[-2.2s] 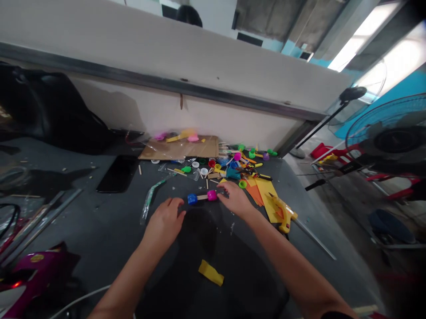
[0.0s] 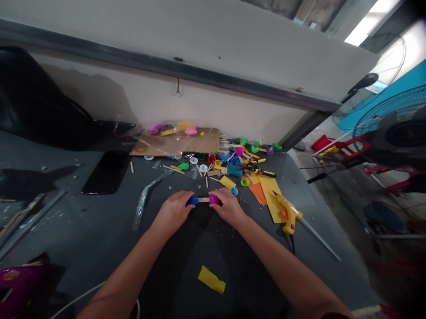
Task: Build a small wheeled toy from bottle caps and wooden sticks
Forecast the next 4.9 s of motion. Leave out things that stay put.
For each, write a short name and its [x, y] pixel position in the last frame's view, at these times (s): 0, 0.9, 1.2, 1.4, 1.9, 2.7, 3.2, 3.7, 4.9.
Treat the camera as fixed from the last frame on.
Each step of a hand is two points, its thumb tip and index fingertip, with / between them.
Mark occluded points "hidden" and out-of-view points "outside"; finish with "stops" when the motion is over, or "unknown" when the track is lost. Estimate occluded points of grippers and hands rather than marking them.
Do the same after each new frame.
left hand: [192, 203]/[196, 196] [192, 204]/[196, 196] [192, 203]/[196, 196] [192, 205]/[195, 194] [191, 204]/[194, 191] [192, 206]/[196, 196] [193, 199]/[191, 188] [192, 207]/[198, 193] [189, 207]/[192, 196]

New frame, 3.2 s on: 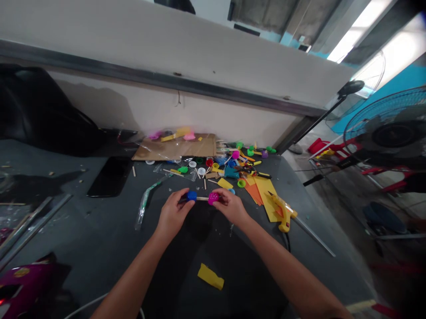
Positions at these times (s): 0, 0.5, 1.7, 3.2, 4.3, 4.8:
yellow hot glue gun: [283, 210] [283, 210] [283, 210] [257, 207] [219, 214] [218, 213]
left hand: [192, 200]/[190, 190] [191, 208]/[197, 194] stops
right hand: [213, 203]/[212, 194] [212, 205]/[211, 196] [212, 208]/[210, 197] [259, 211]/[247, 210] [210, 219]/[210, 229] [210, 219]/[210, 229]

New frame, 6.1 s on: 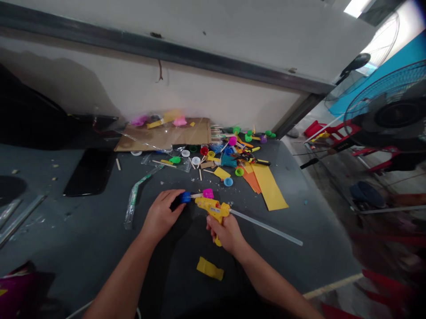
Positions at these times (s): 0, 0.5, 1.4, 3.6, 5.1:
yellow hot glue gun: [214, 210] [215, 210] [215, 211] [280, 197] [280, 199]
right hand: [207, 217]/[209, 228] [206, 217]/[209, 227] [206, 219]/[209, 227] [280, 196]/[283, 204] [204, 200]/[201, 190]

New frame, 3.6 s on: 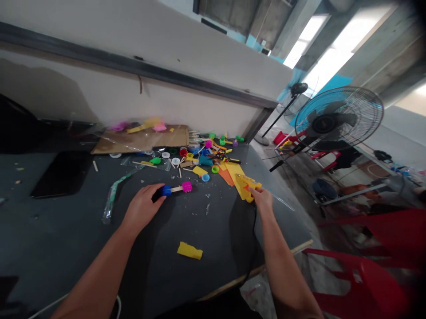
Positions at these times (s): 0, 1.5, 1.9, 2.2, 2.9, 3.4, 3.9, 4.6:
left hand: [164, 195]/[165, 185] [163, 195]/[165, 187] [164, 198]/[164, 184] [165, 198]/[167, 186] [162, 194]/[163, 182] [161, 193]/[165, 182] [157, 192]/[161, 180] [180, 176]/[185, 180]
right hand: [248, 187]/[251, 193] [183, 195]/[180, 186] [185, 197]/[180, 181] [185, 201]/[182, 184] [187, 190]/[184, 181] [188, 189]/[185, 178] [186, 190]/[185, 178] [179, 189]/[175, 189]

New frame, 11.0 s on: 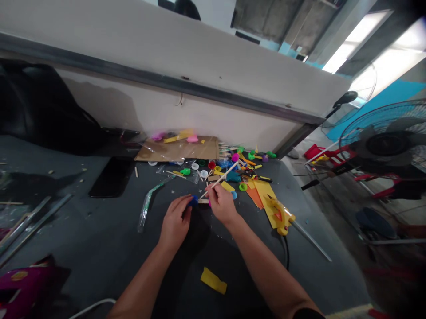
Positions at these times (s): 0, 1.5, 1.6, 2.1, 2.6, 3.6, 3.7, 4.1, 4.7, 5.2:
long thin wooden stick: [219, 180] [208, 181] [209, 180] [209, 181] [210, 178] [208, 178] [208, 178] [223, 175] [224, 179] [225, 200]
right hand: [209, 188]/[206, 190] [202, 192]/[199, 194] [203, 192]/[199, 194] [203, 192]/[200, 193] [202, 193]/[200, 192] [202, 193]/[200, 193] [201, 193]/[200, 193] [210, 187]/[208, 187] [221, 180]/[221, 182] [208, 183]/[208, 184]

